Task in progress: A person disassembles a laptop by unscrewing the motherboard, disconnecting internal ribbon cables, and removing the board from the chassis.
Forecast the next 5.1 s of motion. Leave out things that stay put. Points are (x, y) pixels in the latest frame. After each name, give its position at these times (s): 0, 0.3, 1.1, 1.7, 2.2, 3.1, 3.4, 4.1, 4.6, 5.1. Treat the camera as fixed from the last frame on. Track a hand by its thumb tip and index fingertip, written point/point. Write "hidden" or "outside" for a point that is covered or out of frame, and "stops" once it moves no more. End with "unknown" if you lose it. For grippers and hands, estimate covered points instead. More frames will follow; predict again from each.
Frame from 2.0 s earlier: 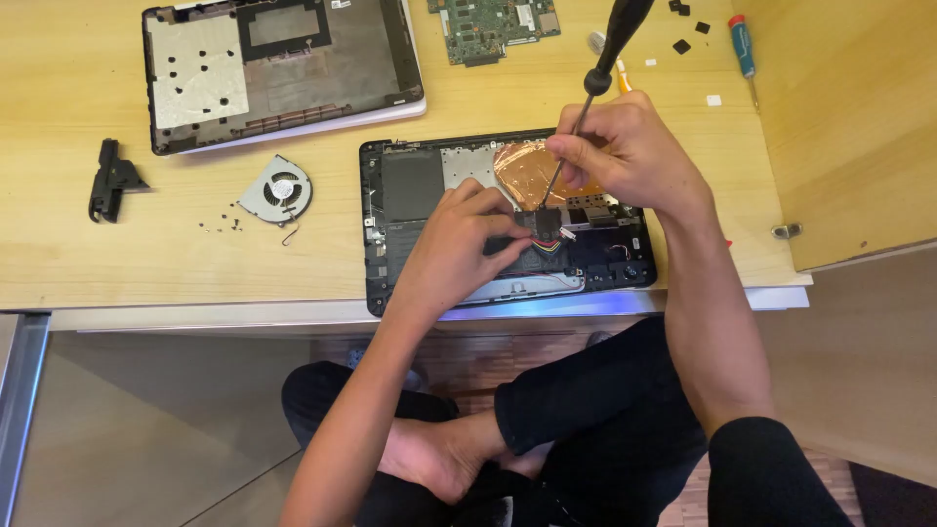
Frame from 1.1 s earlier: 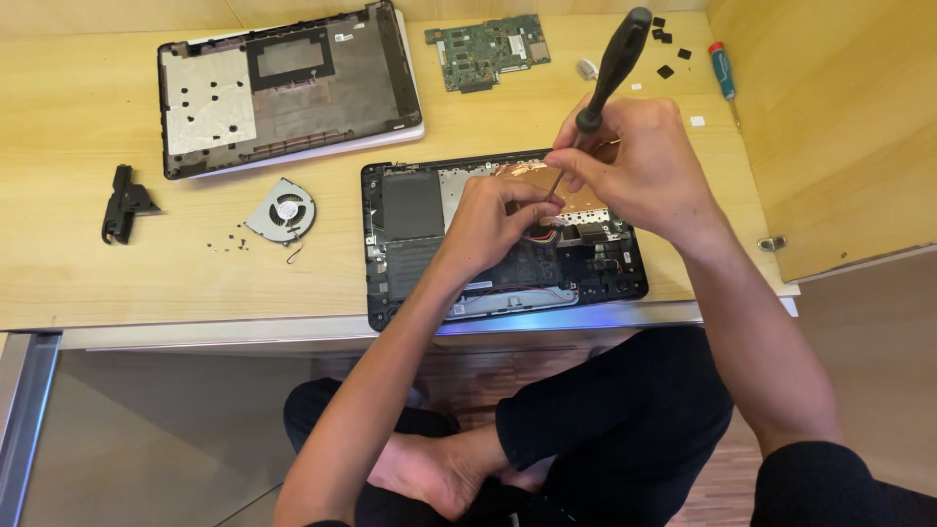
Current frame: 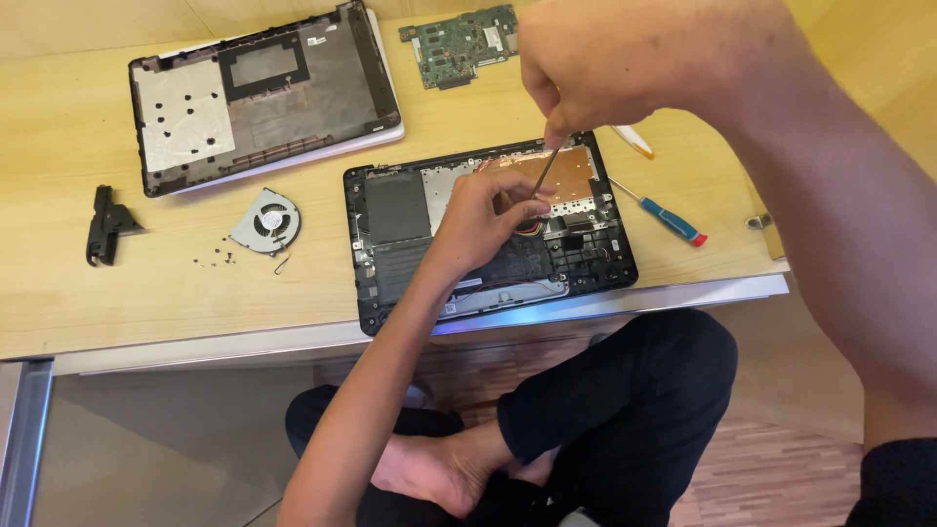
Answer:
black-handled screwdriver: (553, 152) (546, 155) (530, 107) (541, 94) (574, 119) (618, 113) (668, 106) (658, 120) (610, 124) (559, 104)
left hand: (551, 204)/(552, 198) (535, 196)/(554, 184) (547, 196)/(512, 198) (539, 204)/(537, 197) (552, 215)/(550, 195) (514, 204)/(538, 194) (519, 212)/(545, 181) (515, 204)/(536, 156) (518, 210)/(539, 169) (514, 205)/(532, 201)
right hand: (561, 139)/(597, 125) (589, 124)/(582, 137) (594, 107)/(638, 9) (519, 169)/(533, 142) (534, 181)/(529, 154) (551, 178)/(532, 144) (578, 156)/(571, 136) (565, 166)/(559, 153) (546, 179)/(534, 167) (525, 181)/(507, 160)

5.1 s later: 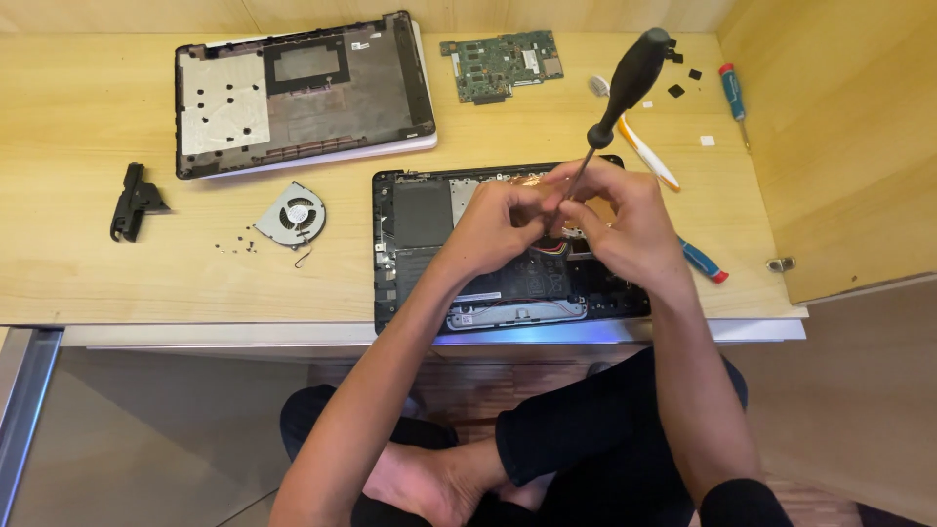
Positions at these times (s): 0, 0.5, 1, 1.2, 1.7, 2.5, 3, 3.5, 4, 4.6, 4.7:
black-handled screwdriver: (602, 133) (622, 136) (774, 152) (723, 165) (728, 114) (626, 123) (626, 137) (627, 133) (623, 132) (612, 143) (610, 145)
left hand: (541, 226)/(559, 224) (543, 219)/(565, 207) (555, 236)/(579, 221) (547, 238)/(569, 211) (534, 235)/(559, 229) (555, 228)/(571, 229) (548, 235)/(564, 224) (547, 232)/(566, 207) (522, 220)/(530, 220) (532, 216)/(527, 211) (513, 188)/(506, 182)
right hand: (558, 204)/(545, 181) (566, 200)/(560, 183) (661, 171)/(660, 156) (646, 174)/(643, 167) (666, 171)/(656, 163) (651, 175)/(638, 173) (659, 185)/(646, 179) (656, 181)/(643, 177) (650, 180)/(637, 175) (647, 186)/(635, 180) (644, 191)/(631, 186)

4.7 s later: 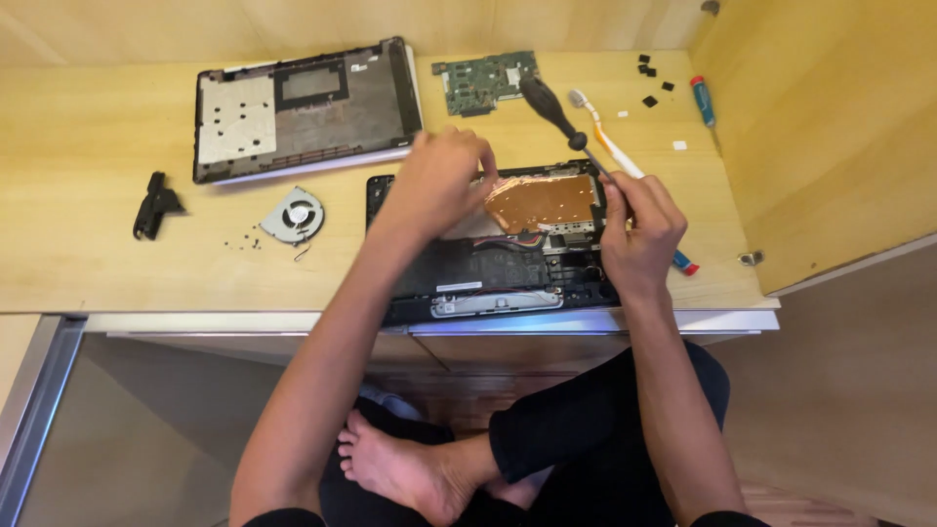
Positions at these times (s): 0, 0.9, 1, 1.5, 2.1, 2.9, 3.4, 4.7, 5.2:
black-handled screwdriver: (577, 139) (552, 152) (549, 153) (555, 153) (547, 160) (549, 159) (549, 158) (621, 122) (614, 126)
flat black laptop battery: (461, 263) (461, 263) (461, 263) (461, 263) (471, 271) (459, 251) hidden (513, 85) (493, 98)
left hand: (493, 183)/(487, 177) (234, 232)/(233, 235) (217, 224)/(219, 226) (461, 296)/(459, 238) (459, 307)/(461, 250) (465, 240)/(471, 231) unknown
right hand: (610, 181)/(599, 177) (587, 185)/(577, 183) (586, 185)/(576, 183) (590, 197)/(580, 195) (588, 196)/(579, 194) (590, 200)/(579, 190) (589, 197)/(580, 189) (635, 182)/(621, 179) (633, 183)/(618, 182)

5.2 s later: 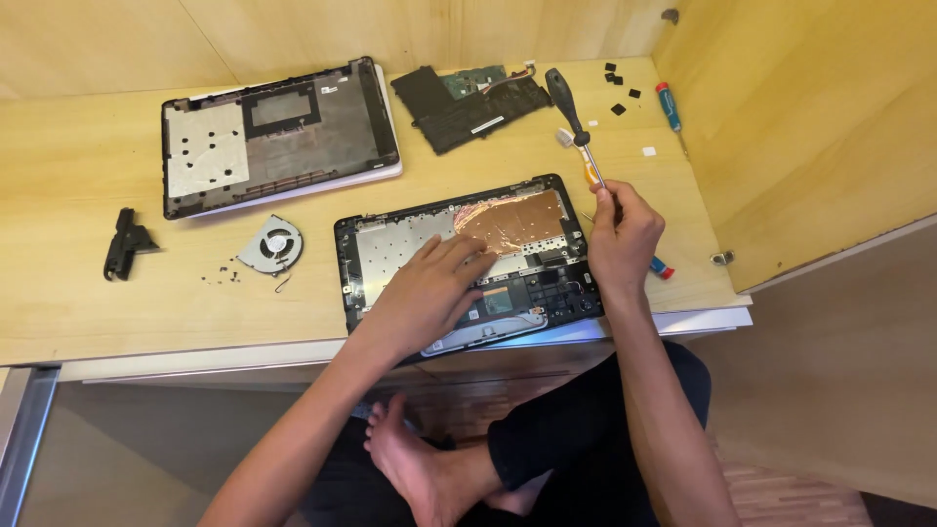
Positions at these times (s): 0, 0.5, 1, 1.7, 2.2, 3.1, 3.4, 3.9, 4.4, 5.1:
black-handled screwdriver: (581, 136) (574, 140) (572, 142) (640, 156) (669, 204) (537, 113) (553, 116) (546, 114) (506, 97) (561, 116)
open laptop chassis with copper foil: (467, 268) (465, 268) (464, 272) (451, 279) stops
left hand: (476, 291)/(490, 260) (474, 292)/(483, 267) (467, 296)/(477, 266) (439, 293)/(452, 275) (529, 282)/(529, 257) (514, 198)/(518, 190) (516, 201)/(521, 194) (514, 203)/(518, 194) (517, 198)/(511, 196) (513, 204)/(518, 195)
right hand: (603, 190)/(589, 190) (599, 198)/(589, 201) (591, 191)/(585, 185) (591, 201)/(583, 207) (590, 206)/(591, 203) (512, 162)/(509, 166) (516, 168)/(509, 170) (512, 169)/(502, 169) (497, 178)/(482, 179) (508, 189)/(500, 163)

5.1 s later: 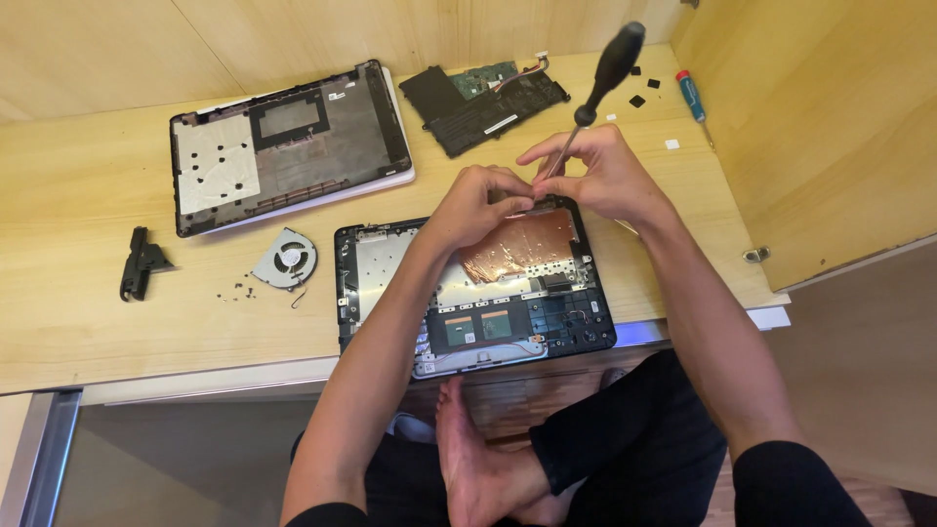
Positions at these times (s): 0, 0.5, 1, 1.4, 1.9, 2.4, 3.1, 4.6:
black-handled screwdriver: (586, 113) (549, 98) (565, 102) (622, 70) (648, 74) (607, 100) (647, 72) (600, 108)
left hand: (535, 206)/(541, 196) (530, 207)/(532, 195) (538, 206)/(536, 197) (537, 196)/(537, 183) (515, 146)/(502, 144) (203, 265)/(203, 266) (226, 238)/(227, 214) (562, 193)/(570, 179)
right hand: (531, 192)/(522, 166) (521, 185)/(516, 170) (534, 183)/(518, 172) (547, 158)/(539, 151) (566, 138)/(562, 138) (549, 150)/(544, 154) (569, 127)/(566, 112) (567, 135)/(563, 156)

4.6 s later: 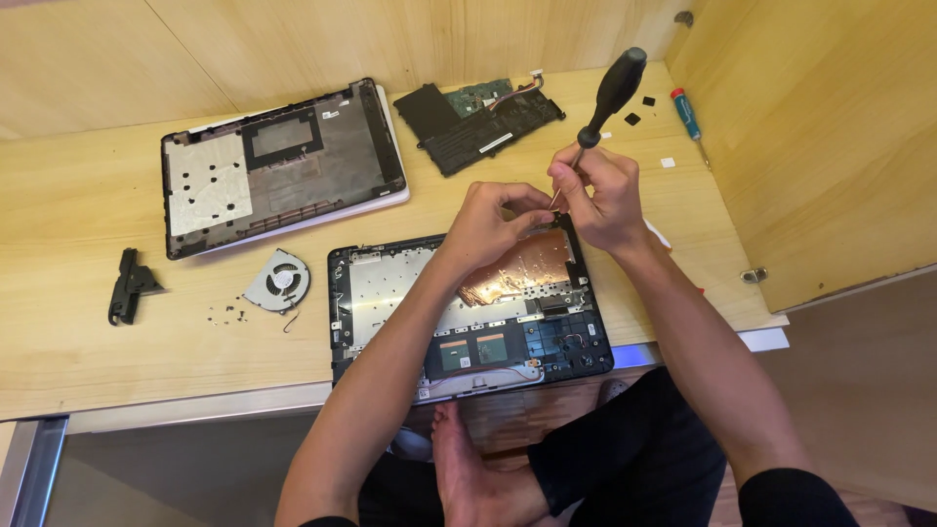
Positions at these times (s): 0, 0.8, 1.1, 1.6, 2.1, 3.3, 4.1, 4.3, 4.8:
black-handled screwdriver: (590, 135) (578, 134) (554, 134) (584, 140) (577, 141) (571, 138) (578, 139) (575, 140) (590, 115)
left hand: (554, 217)/(561, 203) (556, 221)/(554, 213) (557, 219)/(563, 212) (552, 225)/(552, 213) (556, 227)/(553, 216) (557, 221)/(543, 219) (556, 233)/(554, 213) (559, 234)/(553, 215) (542, 222)/(550, 206)
right hand: (557, 161)/(553, 182) (547, 185)/(528, 161) (531, 191)/(523, 169) (535, 201)/(527, 187) (558, 162)/(577, 148) (549, 178)/(540, 174) (542, 201)/(535, 196) (534, 203)/(528, 200) (538, 203)/(533, 193)

